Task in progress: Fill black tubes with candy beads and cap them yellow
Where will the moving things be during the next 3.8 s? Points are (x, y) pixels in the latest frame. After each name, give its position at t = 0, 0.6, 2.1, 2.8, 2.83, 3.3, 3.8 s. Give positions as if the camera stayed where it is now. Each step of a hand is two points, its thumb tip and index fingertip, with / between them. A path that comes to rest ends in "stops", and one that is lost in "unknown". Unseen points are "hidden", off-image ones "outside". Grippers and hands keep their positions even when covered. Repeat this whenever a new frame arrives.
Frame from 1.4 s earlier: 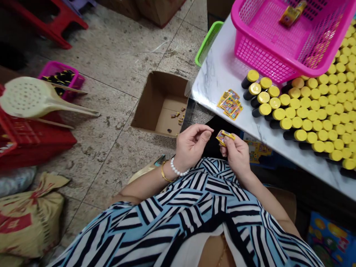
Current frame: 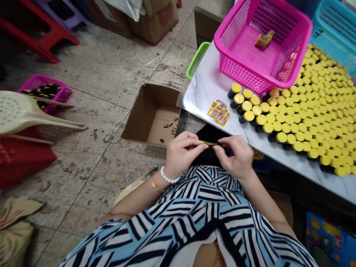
yellow printed label sleeve: (210, 144) (217, 135) (216, 149) (221, 150) (221, 150) (223, 153) (259, 41)
black tube with yellow cap: (247, 117) (239, 133) (218, 149) (222, 150) (223, 151) (224, 154) (259, 41)
left hand: (212, 145)/(210, 145) (222, 137)/(223, 133) (228, 156)/(229, 145) (229, 148)/(227, 147) (229, 148)/(227, 148) (227, 145)/(225, 142) (225, 109)/(223, 111)
right hand: (223, 145)/(226, 141) (242, 138)/(251, 124) (230, 158)/(230, 149) (232, 157)/(232, 144) (231, 157)/(231, 145) (228, 158)/(229, 141) unknown

